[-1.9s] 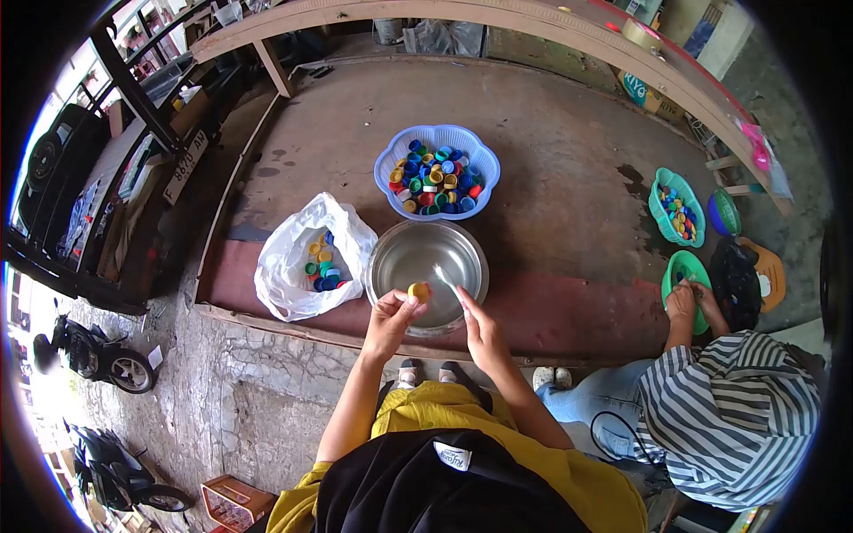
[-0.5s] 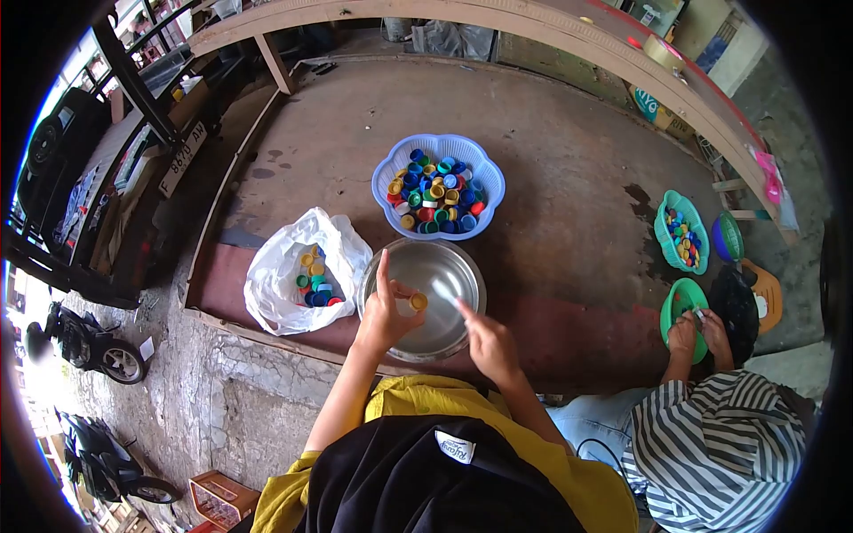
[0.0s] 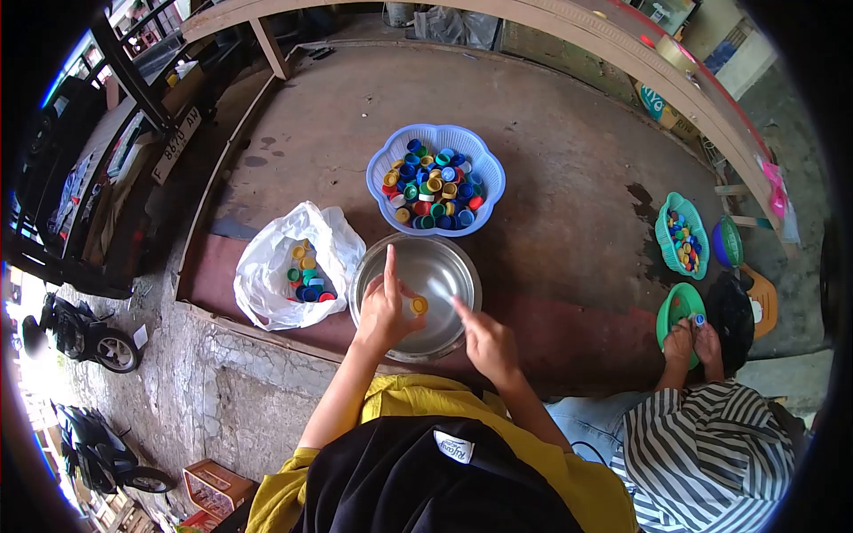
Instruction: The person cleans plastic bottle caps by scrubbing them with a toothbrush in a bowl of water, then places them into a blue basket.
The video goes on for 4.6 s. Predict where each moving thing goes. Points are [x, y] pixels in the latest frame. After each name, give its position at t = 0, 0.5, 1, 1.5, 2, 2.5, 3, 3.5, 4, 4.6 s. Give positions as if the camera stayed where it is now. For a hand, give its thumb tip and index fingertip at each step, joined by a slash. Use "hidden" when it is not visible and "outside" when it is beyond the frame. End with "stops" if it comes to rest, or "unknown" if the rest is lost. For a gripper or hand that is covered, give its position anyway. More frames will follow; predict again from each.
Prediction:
toothbrush with white head: [458, 305] [463, 296] [468, 314] [388, 354] [235, 398] [198, 366] [243, 322] [299, 333] [304, 319] [324, 320]
yellow bottle cap: hidden hidden hidden hidden hidden [288, 265] [418, 295] [416, 295] [423, 294] [426, 282]
left hand: [416, 315]/[388, 246] [420, 316]/[391, 246] [453, 237]/[441, 177] [391, 349]/[408, 334] [209, 394]/[218, 393] [187, 359]/[193, 356] [251, 326]/[253, 320] [297, 340]/[298, 344] [303, 336]/[307, 330] [325, 336]/[328, 326]
right hand: [465, 328]/[449, 302] [476, 321]/[466, 293] [477, 335]/[476, 309] [401, 366]/[392, 351] [294, 287]/[302, 279] [285, 270]/[290, 258] [415, 304]/[425, 297] [419, 303]/[419, 293] [422, 304]/[417, 287] [425, 297]/[423, 280]

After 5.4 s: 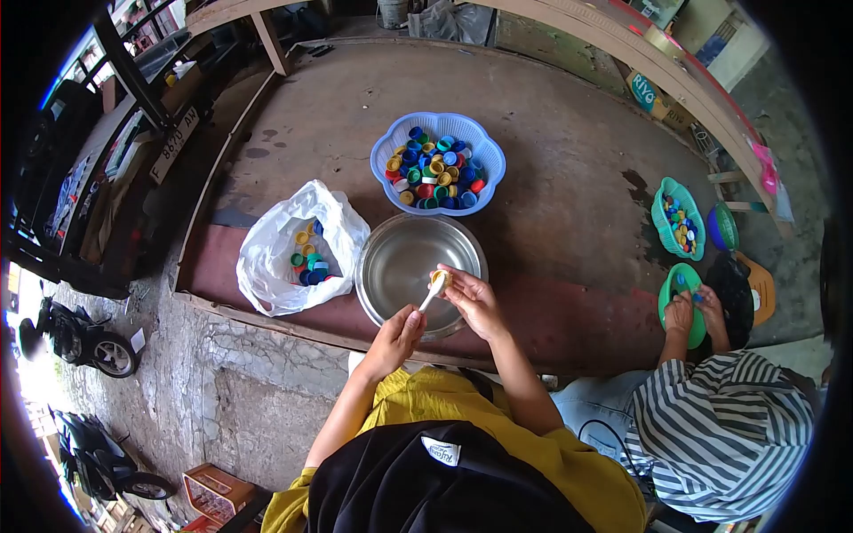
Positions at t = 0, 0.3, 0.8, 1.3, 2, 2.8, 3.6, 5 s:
toothbrush with white head: [424, 305] [424, 298] [420, 297] [415, 292] [414, 287] [432, 296] [418, 291] [437, 293]
yellow bottle cap: [439, 277] [446, 273] [444, 277] [442, 282] [447, 275] [451, 269] stops
left hand: [416, 312]/[421, 328] [420, 304]/[418, 315] [417, 302]/[414, 312] [414, 299]/[409, 305] [416, 300]/[412, 307] [428, 301]/[426, 316] [415, 298]/[414, 311] [427, 298]/[424, 311]
right hand: [446, 289]/[438, 266] [448, 281]/[441, 264] [448, 281]/[440, 268] [455, 276]/[435, 280] [446, 285]/[445, 266] [453, 283]/[458, 262] stops

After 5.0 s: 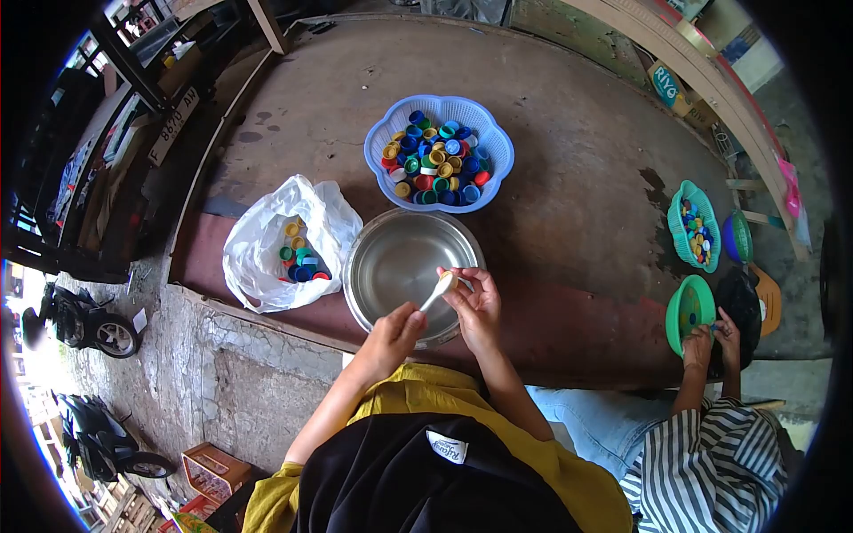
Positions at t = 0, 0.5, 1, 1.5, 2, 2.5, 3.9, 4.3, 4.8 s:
toothbrush with white head: [426, 305] [414, 303] [399, 297] [405, 296] [408, 298] [407, 299] [407, 289] [401, 288] [396, 283]
yellow bottle cap: [448, 280] [446, 281] [446, 285] [440, 295] [444, 290] [437, 292] [444, 281] [439, 289] [434, 301]
left hand: [415, 311]/[412, 323] [412, 315]/[410, 328] [394, 306]/[392, 314] [403, 308]/[398, 314] [402, 308]/[396, 317] [401, 306]/[397, 317] [402, 297]/[398, 309] [397, 297]/[393, 308] [395, 294]/[391, 303]
right hand: [447, 293]/[460, 271] [444, 294]/[459, 276] [450, 291]/[461, 271] [436, 306]/[453, 269] [443, 301]/[455, 263] [437, 304]/[448, 264] [454, 279]/[448, 275] [448, 288]/[453, 282] [445, 290]/[444, 290]

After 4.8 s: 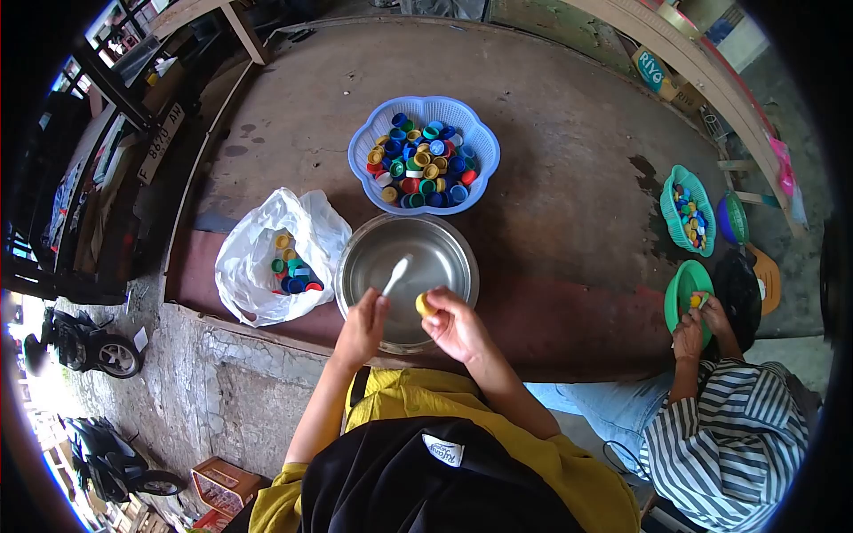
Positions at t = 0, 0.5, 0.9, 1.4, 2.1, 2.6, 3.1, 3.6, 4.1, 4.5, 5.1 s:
toothbrush with white head: [386, 289] [386, 292] [402, 307] [392, 294] [396, 301] [394, 301] [391, 301] [392, 299] [377, 306] [343, 325] [205, 322]
yellow bottle cap: [425, 305] [425, 298] [437, 285] [430, 291] [427, 288] [430, 289] [431, 287] [428, 295] [424, 293] [411, 297] hidden
left hand: [387, 300]/[383, 310] [382, 303]/[378, 314] [396, 315]/[392, 317] [386, 306]/[382, 307] [390, 313]/[385, 316] [391, 307]/[387, 312] [388, 309]/[387, 319] [389, 307]/[388, 318] [377, 318]/[375, 321] [337, 335]/[336, 342] [211, 337]/[213, 319]
right hand: [436, 294]/[435, 294] [433, 294]/[420, 284] [445, 274]/[441, 281] [440, 287]/[424, 276] [441, 286]/[428, 270] [443, 291]/[448, 282] [443, 291]/[454, 287] [438, 299]/[454, 296] [438, 296]/[449, 301] [422, 300]/[433, 300] [332, 229]/[336, 220]

